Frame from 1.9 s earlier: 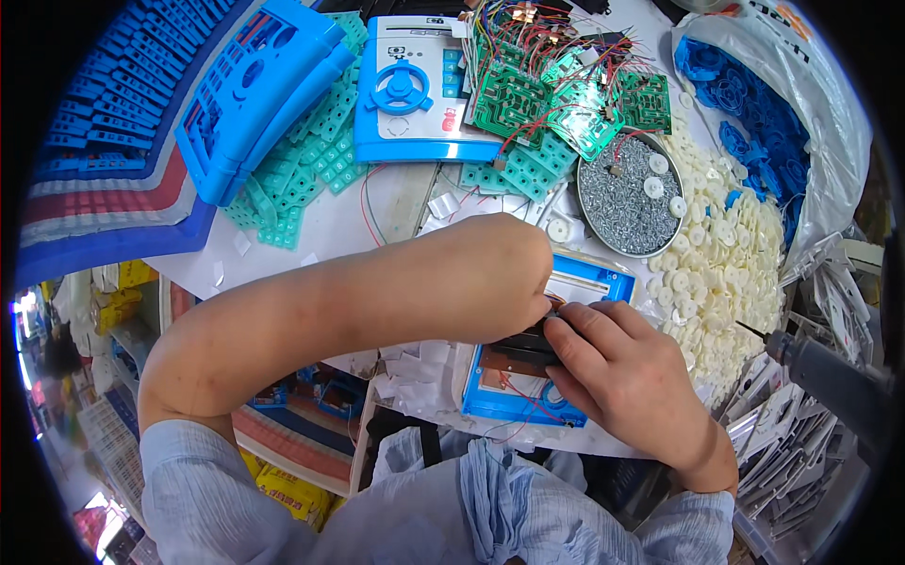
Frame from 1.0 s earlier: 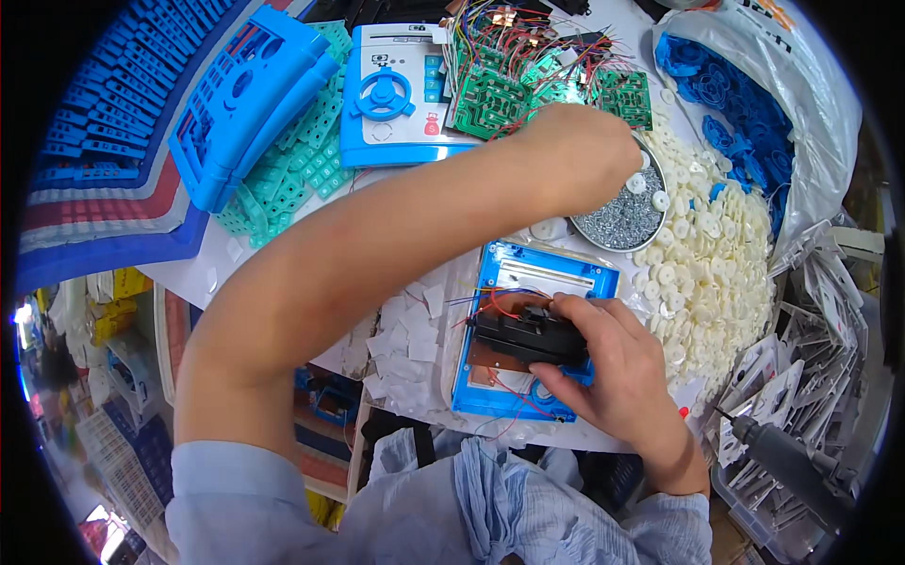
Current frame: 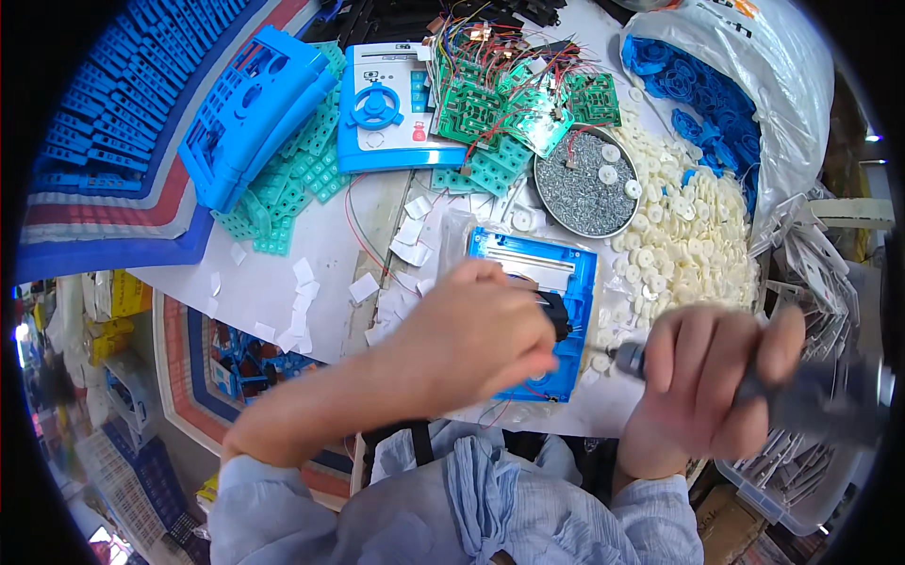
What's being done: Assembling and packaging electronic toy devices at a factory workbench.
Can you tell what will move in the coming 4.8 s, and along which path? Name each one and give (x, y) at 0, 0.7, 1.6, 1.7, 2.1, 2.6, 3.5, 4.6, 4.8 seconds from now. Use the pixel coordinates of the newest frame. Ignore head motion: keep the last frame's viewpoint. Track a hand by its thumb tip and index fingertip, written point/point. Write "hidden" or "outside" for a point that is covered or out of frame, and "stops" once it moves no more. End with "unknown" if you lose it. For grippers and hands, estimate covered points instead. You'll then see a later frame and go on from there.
black plastic motor mechanism: (537, 312) (537, 312) (509, 317) (508, 317) (507, 317) (508, 322) (535, 289) (532, 258) (536, 263)
gray electric screwdriver: (771, 388) (727, 459) (682, 372) (679, 368) (663, 383) (678, 381) (837, 347) stops
left hand: (548, 370)/(529, 349) (525, 400)/(518, 378) (482, 349)/(491, 304) (483, 350)/(491, 303) (484, 348)/(490, 312) (486, 342)/(488, 307) (505, 320)/(496, 256) (490, 314)/(507, 258) (489, 315)/(508, 261)
right hand: (747, 437)/(774, 334) (662, 531)/(700, 468) (563, 370)/(605, 312) (555, 366)/(595, 313) (530, 367)/(565, 330) (539, 403)/(597, 288) (564, 314)/(564, 286) (564, 288)/(566, 255) (562, 293)/(565, 258)

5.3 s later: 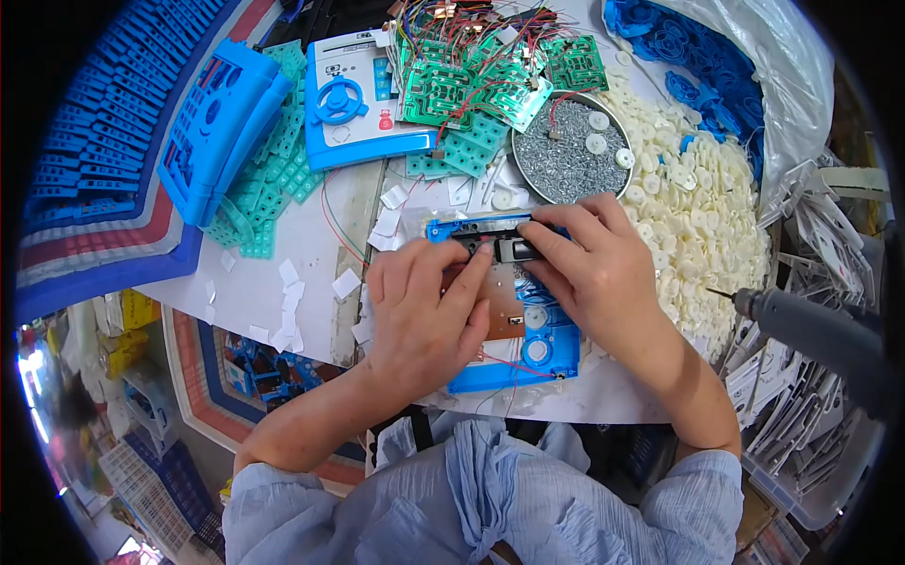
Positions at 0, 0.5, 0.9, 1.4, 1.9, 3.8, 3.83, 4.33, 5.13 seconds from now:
blue toy panel with brown circuit board: (509, 302) (509, 302) (509, 302) (509, 302) (509, 302) (253, 423) (253, 422) hidden hidden
gray electric screwdriver: (823, 336) (779, 444) (803, 362) (789, 404) (748, 419) (867, 326) stops
left hand: (471, 305)/(485, 251) (571, 176)/(572, 165) (593, 156)/(568, 144) (566, 320)/(561, 307) (537, 337)/(534, 329) (238, 408)/(239, 382) (238, 407)/(234, 384) (318, 408)/(318, 373) (493, 363)/(515, 338)
right hand: (545, 271)/(533, 230) (794, 528)/(829, 457) (731, 361)/(773, 272) (744, 470)/(801, 353) (635, 466)/(702, 389) (636, 196)/(638, 174) (627, 158)/(628, 140) (672, 87)/(673, 82) (558, 353)/(556, 341)

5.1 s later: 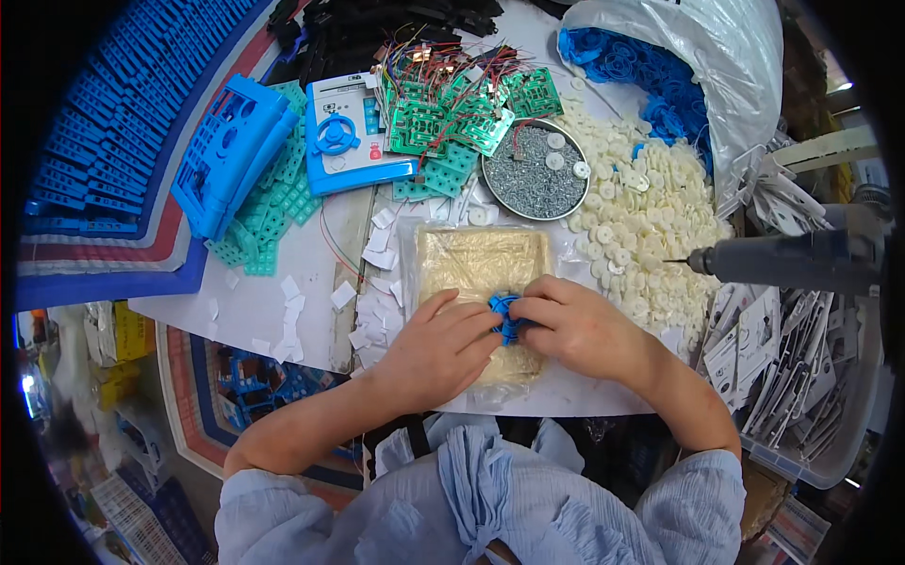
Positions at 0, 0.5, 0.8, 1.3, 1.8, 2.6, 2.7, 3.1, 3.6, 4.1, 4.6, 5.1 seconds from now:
blue plastic frame with cutouts: (223, 150) (223, 150) (223, 150) (223, 150) (223, 150) (223, 150) (223, 150) (223, 150) (223, 150) (224, 136) (396, 203) (425, 226)
white printed faceplate: hidden hidden hidden hidden hidden hidden hidden hidden hidden hidden (516, 429) (482, 388)
left hand: (480, 361)/(498, 337) (472, 358)/(488, 336) (472, 366)/(488, 348) (474, 370)/(494, 352) (326, 229)/(322, 220) (283, 188)/(276, 177) (284, 191)/(278, 177) (262, 228)/(263, 210) (212, 222)/(199, 202) (183, 139)/(185, 136) (346, 250)/(348, 209) (412, 296)/(410, 260)
right hand: (538, 347)/(535, 335) (533, 339)/(528, 325) (530, 325)/(521, 308) (523, 314)/(517, 291) (642, 317)/(650, 285) (634, 329)/(638, 295) (659, 357)/(660, 333) (770, 332)/(777, 320) (780, 306)/(784, 297) (811, 320)/(810, 306) (610, 448)/(629, 406) (531, 407)/(556, 362)

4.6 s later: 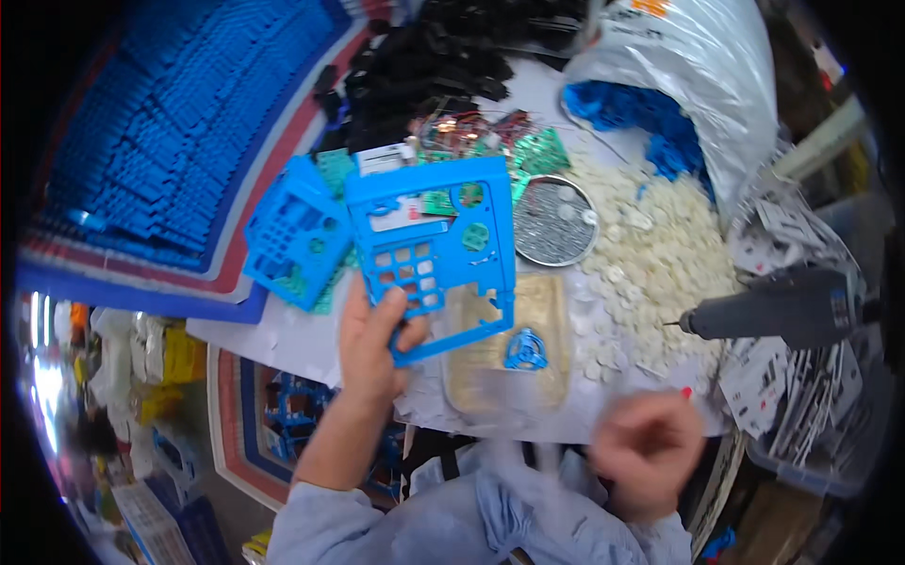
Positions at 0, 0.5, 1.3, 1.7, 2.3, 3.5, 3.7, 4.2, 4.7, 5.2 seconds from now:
blue plastic frame with cutouts: (431, 254) (456, 274) (422, 275) (465, 307) (485, 331) (464, 340) (459, 344) (456, 348) (442, 361) (441, 333)
white printed faceplate: (520, 431) (504, 411) (543, 304) (445, 331) (450, 346) (444, 372) (437, 375) (432, 380) (423, 390) (425, 354)
left hand: (392, 289)/(394, 258) (445, 328)/(443, 300) (364, 341)/(393, 289) (414, 373)/(439, 314) (418, 378)/(410, 306) (420, 393)/(414, 341) (417, 398)/(406, 342) (410, 401)/(403, 344) (403, 407)/(396, 354) (386, 379)/(392, 340)
right hand: (605, 452)/(620, 414) (548, 428)/(570, 387) (551, 389)/(561, 336) (517, 378)/(542, 307) (504, 394)/(514, 296) (486, 412)/(493, 312) (483, 412)/(486, 318) (477, 412)/(481, 324) (474, 418)/(467, 347) (492, 423)/(476, 352)

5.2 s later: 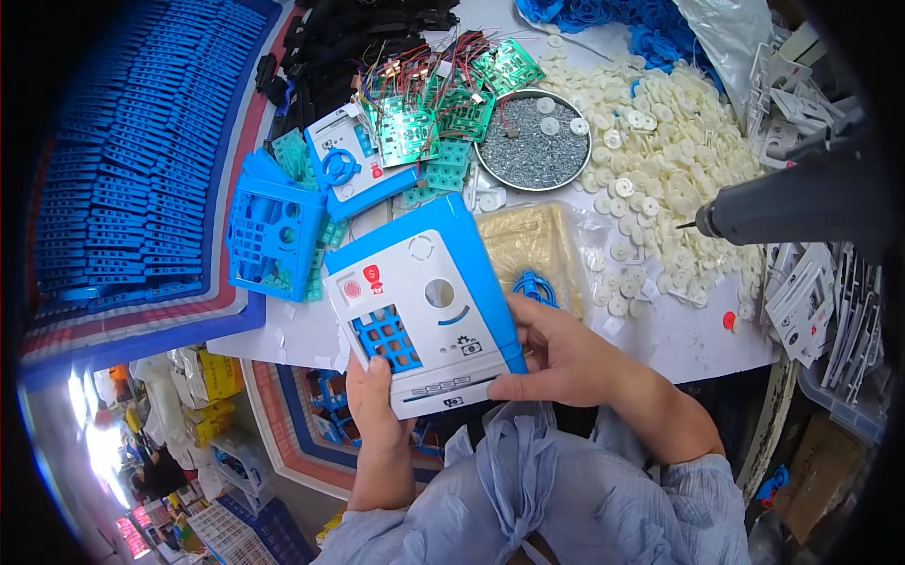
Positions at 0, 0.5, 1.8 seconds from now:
blue plastic frame with cutouts: (427, 297) (444, 283) (498, 331)
white printed faceplate: (416, 323) (437, 314) (491, 323)
left hand: (373, 362)/(379, 316) (370, 355)/(392, 297) (428, 297)/(404, 235)
right hand: (493, 393)/(465, 312) (517, 371)/(494, 298) (567, 310)/(563, 218)

